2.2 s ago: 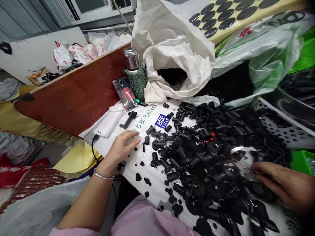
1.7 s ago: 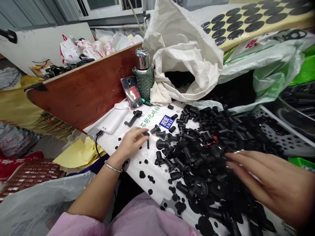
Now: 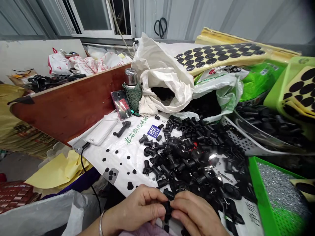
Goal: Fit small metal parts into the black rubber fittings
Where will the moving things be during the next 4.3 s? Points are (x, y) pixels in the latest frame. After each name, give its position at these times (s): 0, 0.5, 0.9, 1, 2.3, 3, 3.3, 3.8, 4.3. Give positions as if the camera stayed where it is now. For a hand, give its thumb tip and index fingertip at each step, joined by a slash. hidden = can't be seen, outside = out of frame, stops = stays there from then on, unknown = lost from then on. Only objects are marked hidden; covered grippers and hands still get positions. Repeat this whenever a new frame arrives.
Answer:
small black tubular fitting: (167, 208) (166, 210) (164, 209) (164, 208) (164, 221) (165, 209) (164, 206) (168, 212) (167, 205)
small metal insert: hidden hidden hidden hidden (168, 212) (170, 205) hidden hidden hidden
left hand: (167, 210)/(170, 209) (168, 217)/(173, 211) (164, 211)/(169, 214) (164, 212)/(169, 213) (163, 226)/(169, 221) (165, 210)/(171, 213) (164, 208)/(171, 204) (167, 206)/(173, 209) (165, 208)/(174, 201)

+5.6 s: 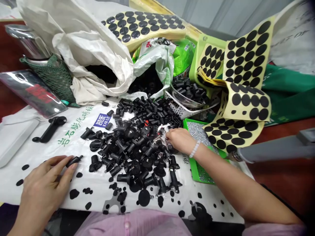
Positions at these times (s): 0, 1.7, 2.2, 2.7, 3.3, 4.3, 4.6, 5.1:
small black tubular fitting: (73, 161) (73, 174) stops
black flared round fitting: hidden (75, 132) (110, 161) (110, 167) (115, 173) (116, 181) (117, 182) (104, 189)
long metal pin with flat head: hidden hidden (126, 160) (115, 171) (118, 173) (117, 180) (118, 181) (106, 188)
small metal insert: (81, 157) (82, 168) stops
left hand: (75, 164)/(73, 158) (75, 142)/(78, 133) (106, 162)/(117, 150) (103, 165)/(117, 158) (109, 176)/(122, 162) (108, 181)/(120, 176) (109, 181)/(119, 175) (106, 181)/(117, 183)

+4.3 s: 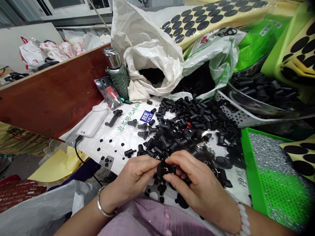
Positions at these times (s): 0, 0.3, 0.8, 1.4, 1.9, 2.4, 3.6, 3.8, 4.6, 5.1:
small black tubular fitting: (129, 153) (129, 153) (129, 153) (129, 153) (129, 151) (148, 169) (156, 180) (158, 179) (158, 170) (162, 173)
long metal pin with flat head: (166, 170) (167, 172) (161, 173) (167, 169) (172, 166) (168, 173) hidden hidden (170, 167) (171, 167)
left hand: (158, 168)/(168, 168) (158, 169)/(168, 166) (157, 167)/(166, 173) (155, 172)/(165, 162) (129, 153)/(132, 147) (147, 172)/(153, 162) (155, 175)/(164, 188) (158, 177)/(167, 183) (157, 169)/(167, 171) (161, 170)/(169, 175)
right hand: (167, 174)/(165, 165) (163, 181)/(162, 161) (165, 187)/(165, 156) (175, 178)/(168, 173) (175, 170)/(173, 166) (174, 173)/(166, 173) (172, 187)/(160, 170) (172, 186)/(160, 167) (173, 176)/(162, 159) (175, 172)/(169, 173)

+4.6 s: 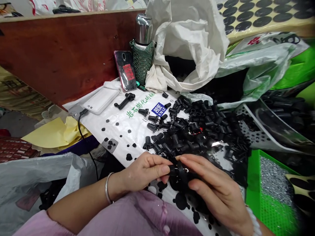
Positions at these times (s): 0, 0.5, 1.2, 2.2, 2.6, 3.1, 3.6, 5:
small black tubular fitting: (172, 170) (174, 173) (176, 172) (180, 172) (175, 178) (178, 175) (181, 172) (186, 159)
black flared round fitting: (181, 174) (181, 176) (183, 174) (189, 175) (183, 181) (185, 177) (190, 175) (193, 163)
long metal pin with flat head: (186, 170) (187, 171) (188, 172) hidden hidden hidden hidden (199, 164)
left hand: (172, 169)/(178, 173) (174, 171)/(179, 176) (174, 168)/(181, 174) (180, 176)/(185, 171) (177, 183)/(179, 185) (178, 178)/(178, 176) (181, 178)/(185, 174) (186, 166)/(190, 158)
right hand: (189, 181)/(181, 161) (190, 177)/(184, 176) (191, 173)/(188, 173) (196, 174)/(192, 174) (189, 192)/(181, 170) (187, 187)/(183, 167) (199, 196)/(191, 157) (203, 167)/(193, 157)

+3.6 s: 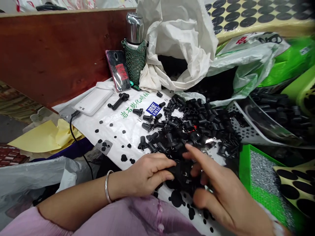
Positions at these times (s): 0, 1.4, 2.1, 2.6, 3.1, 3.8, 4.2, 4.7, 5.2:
small black tubular fitting: (173, 170) (178, 157) (178, 161) (178, 167) (175, 174) (175, 169) (176, 163) (176, 164) (176, 166)
black flared round fitting: (183, 172) (186, 160) (184, 161) (186, 170) (183, 176) (182, 171) (186, 164) (183, 165) (184, 167)
left hand: (174, 175)/(179, 171) (179, 164)/(183, 156) (177, 164)/(182, 157) (180, 170)/(186, 168) (177, 177)/(181, 177) (177, 172)/(180, 171) (175, 164)/(180, 166) (175, 169)/(182, 164) (176, 169)/(180, 169)
right hand: (190, 192)/(184, 154) (195, 164)/(186, 154) (181, 158)/(186, 179) (199, 173)/(191, 168) (188, 175)/(190, 182) (186, 167)/(189, 175) (194, 175)/(195, 156) (181, 169)/(181, 168) (185, 176)/(183, 157)

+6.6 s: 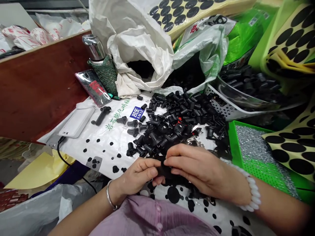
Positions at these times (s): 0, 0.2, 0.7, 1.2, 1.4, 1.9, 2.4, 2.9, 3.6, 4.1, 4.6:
small black tubular fitting: (159, 170) (159, 172) (161, 174) (160, 165) (159, 162) (160, 162) (164, 165) (162, 165) (161, 166) hidden hidden
black flared round fitting: (166, 170) (166, 172) (167, 173) (166, 164) (166, 161) (168, 163) (173, 167) (169, 166) (168, 166) (162, 155) (173, 168)
long metal pin with flat head: hidden hidden (172, 172) (172, 167) (172, 165) (172, 161) (172, 162) (171, 163) (166, 156) (163, 152) (174, 165)
left hand: (159, 170)/(168, 178) (158, 171)/(168, 174) (159, 171)/(166, 174) (161, 170)/(163, 163) (159, 167)/(164, 155) (154, 154)/(161, 165) (160, 172)/(167, 159) (159, 167)/(164, 164) (162, 173)/(166, 163) (161, 165)/(164, 157) (153, 173)/(155, 153)
right hand: (175, 169)/(165, 168) (174, 170)/(170, 172) (178, 174)/(174, 179) (168, 161)/(171, 169) (167, 158)/(170, 163) (175, 164)/(173, 166) (176, 164)/(176, 168) (175, 163)/(173, 169) (175, 162)/(173, 166) (179, 164)/(175, 146) (174, 170)/(169, 160)

